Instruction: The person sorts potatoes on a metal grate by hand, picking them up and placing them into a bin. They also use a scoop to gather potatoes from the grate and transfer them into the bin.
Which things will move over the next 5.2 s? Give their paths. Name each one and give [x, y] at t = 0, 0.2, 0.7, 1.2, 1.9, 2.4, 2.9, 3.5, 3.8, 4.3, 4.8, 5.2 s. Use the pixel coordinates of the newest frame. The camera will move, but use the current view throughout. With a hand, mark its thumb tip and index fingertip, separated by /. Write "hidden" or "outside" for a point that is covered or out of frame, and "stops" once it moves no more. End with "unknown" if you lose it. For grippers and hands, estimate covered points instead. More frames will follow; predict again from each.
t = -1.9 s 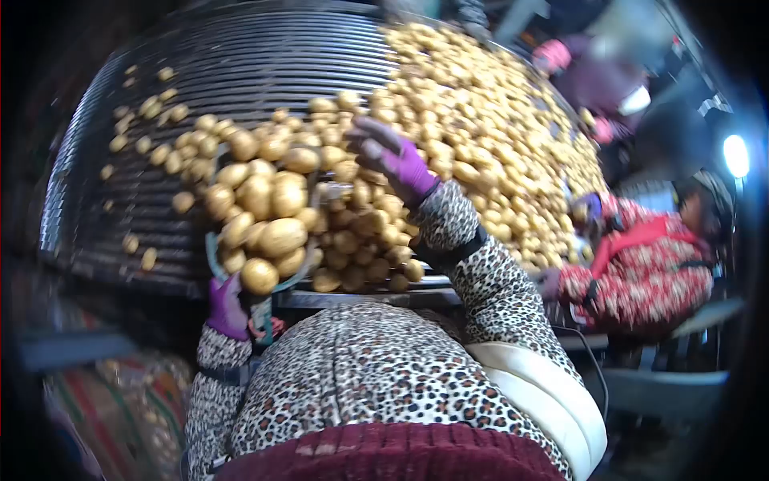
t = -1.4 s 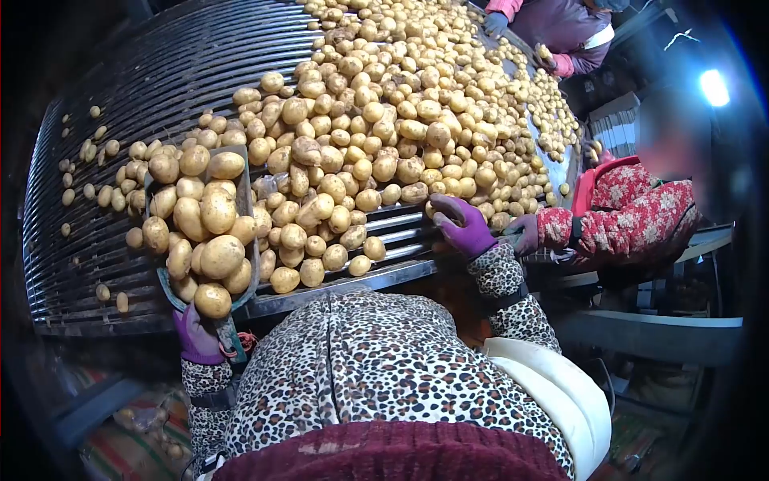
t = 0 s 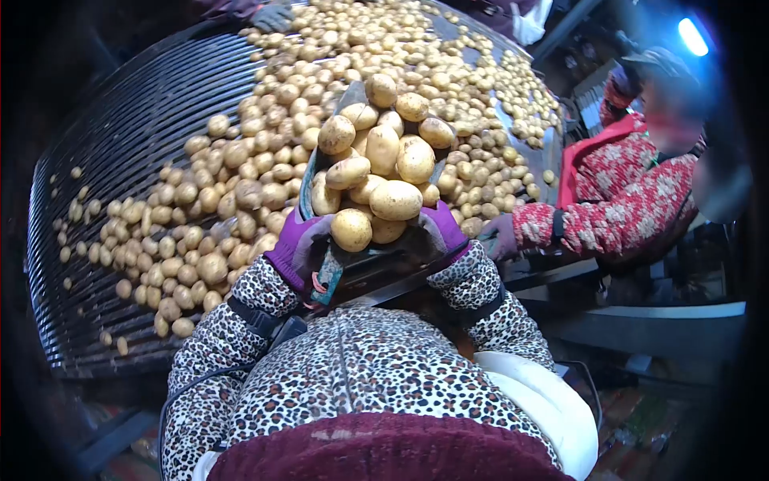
teal hand scoop: [364, 183] [474, 91] [479, 125] [497, 127] [502, 124] [496, 154] stops
scoopful of large potatoes: [379, 159] [431, 133] [499, 126] [508, 131] [512, 131] [563, 133] hidden hidden hidden hidden hidden hidden
left hand: [348, 239]/[347, 203] [354, 206]/[346, 175] [273, 224]/[271, 198] [226, 245]/[223, 223] [209, 269]/[202, 249] [147, 292]/[129, 283] [133, 264]/[117, 265] [221, 147]/[208, 129] [263, 129]/[289, 107] [185, 334]/[156, 293] [217, 278]/[191, 238] [238, 243]/[214, 201]
right hand: [397, 226]/[391, 212] [442, 216]/[438, 187] [506, 179]/[514, 167] [510, 177]/[521, 169] [505, 166]/[516, 161] [432, 223]/[442, 200] [418, 240]/[430, 213] [415, 238]/[424, 214] [418, 238]/[426, 211] [416, 239]/[425, 214] [418, 238]/[429, 213] [422, 240]/[434, 215]

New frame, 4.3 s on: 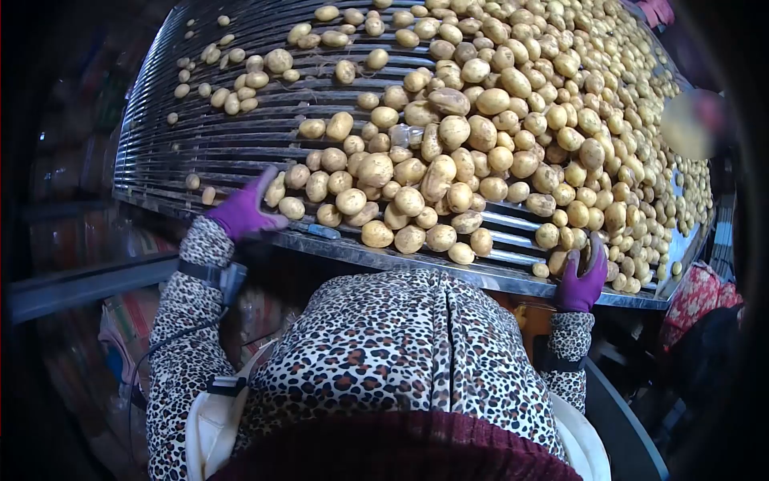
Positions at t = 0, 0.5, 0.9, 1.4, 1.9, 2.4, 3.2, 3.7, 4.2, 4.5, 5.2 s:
teal hand scoop: [735, 236] [735, 236] [735, 236] [635, 191] [565, 166] [365, 161] [244, 152] [244, 148] [239, 149] stops
left hand: [283, 220]/[271, 163] [355, 179]/[346, 123] [410, 154]/[401, 96] [351, 214]/[343, 171] [315, 218]/[299, 182] [357, 168]/[389, 158] [239, 181]/[236, 175] [246, 181]/[212, 174] stops
right hand: [574, 252]/[594, 234] [577, 253]/[598, 236] [579, 258]/[603, 240] [610, 258]/[631, 224] [593, 210]/[596, 197] [425, 215]/[419, 200] [517, 237]/[533, 210] [502, 227]/[506, 200] [418, 216]/[406, 196] [479, 200]/[471, 177] [376, 204]/[357, 185]

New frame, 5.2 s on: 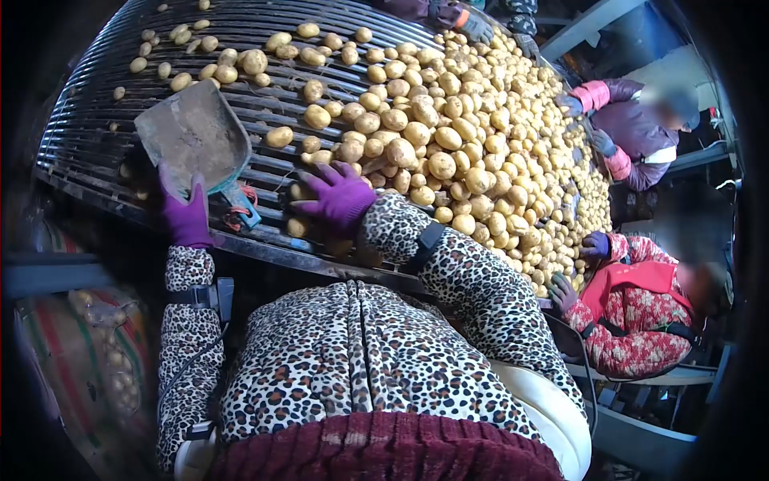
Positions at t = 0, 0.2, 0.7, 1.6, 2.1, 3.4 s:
right hand: [319, 221]/[303, 201] [367, 228]/[358, 209] [453, 215]/[451, 194] [460, 164]/[469, 129] [488, 218]/[493, 199] [398, 164]/[405, 130]

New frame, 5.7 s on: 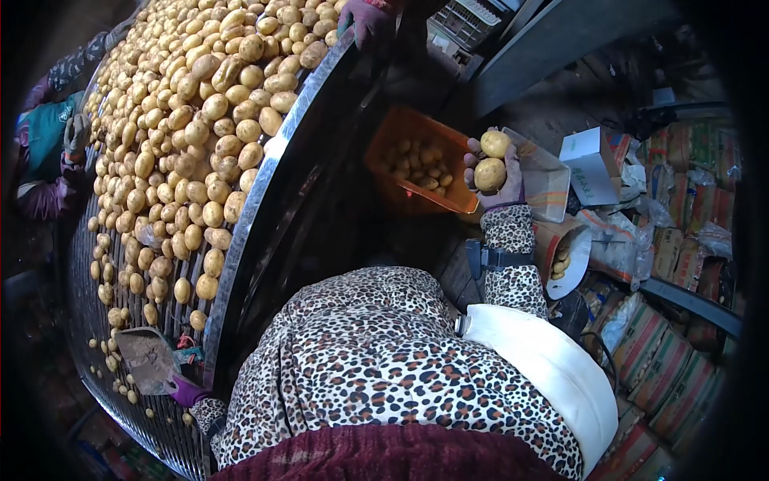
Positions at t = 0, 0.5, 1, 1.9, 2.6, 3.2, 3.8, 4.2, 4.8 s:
pair of yellow potatoes: [491, 160] [484, 158] [455, 171] hidden hidden hidden hidden hidden hidden
clear plastic scrap: [147, 234] [147, 234] [147, 234] [147, 234] [144, 255] [86, 260] [184, 413] hidden hidden
right hand: [514, 146]/[492, 134] [504, 145]/[480, 136] [478, 156]/[459, 162] [146, 246]/[130, 243] [130, 253]/[127, 252] [62, 251]/[66, 250] [147, 365]/[135, 359] [185, 259]/[163, 253] [172, 107]/[167, 99]

